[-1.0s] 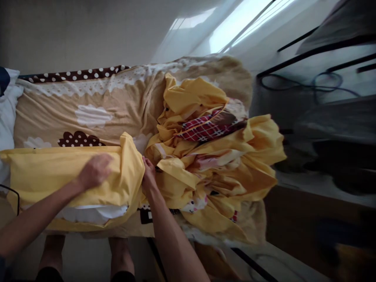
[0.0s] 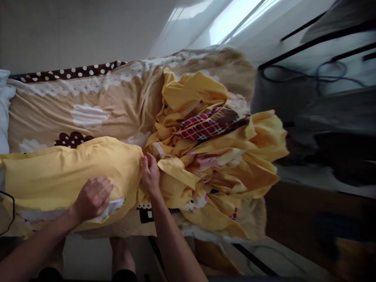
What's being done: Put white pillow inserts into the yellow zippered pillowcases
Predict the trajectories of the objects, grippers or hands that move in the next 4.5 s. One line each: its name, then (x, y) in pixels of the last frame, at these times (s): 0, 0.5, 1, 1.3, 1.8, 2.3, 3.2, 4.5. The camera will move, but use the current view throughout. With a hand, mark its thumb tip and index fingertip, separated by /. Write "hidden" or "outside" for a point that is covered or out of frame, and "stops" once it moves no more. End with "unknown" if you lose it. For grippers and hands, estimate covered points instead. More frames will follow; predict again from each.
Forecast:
yellow pillowcase with white pillow inside: (73, 184) (73, 185) (71, 183) (72, 184) (75, 183) (82, 196) (86, 177) (65, 192)
left hand: (106, 191)/(114, 181) (102, 187)/(114, 174) (107, 168)/(107, 158) (126, 152)/(118, 147) (125, 141)/(116, 146) (143, 146)/(127, 153) (125, 113)/(115, 115) unknown
right hand: (144, 157)/(143, 155) (138, 173)/(139, 180) (138, 189)/(135, 187) (135, 197)/(131, 193) (136, 215)/(133, 212) (146, 166)/(141, 173) (145, 198)/(143, 203) (104, 183)/(112, 189)

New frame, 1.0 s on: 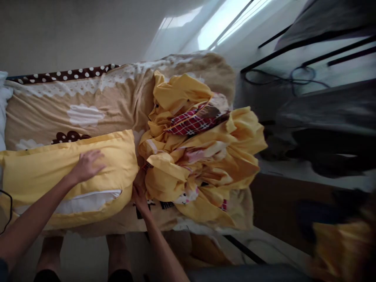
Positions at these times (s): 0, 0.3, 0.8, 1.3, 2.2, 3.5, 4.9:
yellow pillowcase with white pillow inside: (69, 180) (70, 182) (73, 179) (80, 188) (83, 172) (64, 187) (89, 177)
left hand: (103, 165)/(103, 155) (122, 149)/(114, 145) (120, 137)/(112, 143) (135, 139)/(121, 147) (118, 109)/(109, 113) unknown
right hand: (134, 185)/(131, 184) (131, 194)/(128, 190) (133, 211)/(130, 209) (139, 159)/(135, 167) (141, 193)/(139, 198) (100, 176)/(108, 182) (119, 185)/(124, 193)

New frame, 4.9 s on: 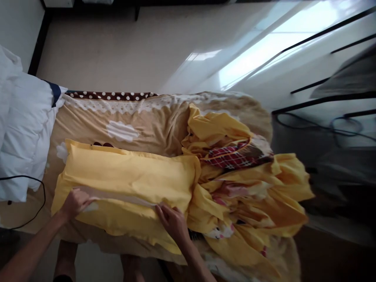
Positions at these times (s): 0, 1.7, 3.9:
yellow pillowcase with white pillow inside: (126, 190) (117, 195) (108, 192)
left hand: (94, 198)/(86, 203) (44, 201)/(53, 202) (54, 173)/(54, 181)
right hand: (157, 205)/(160, 215) (88, 207)/(91, 215) (159, 173)/(155, 179)

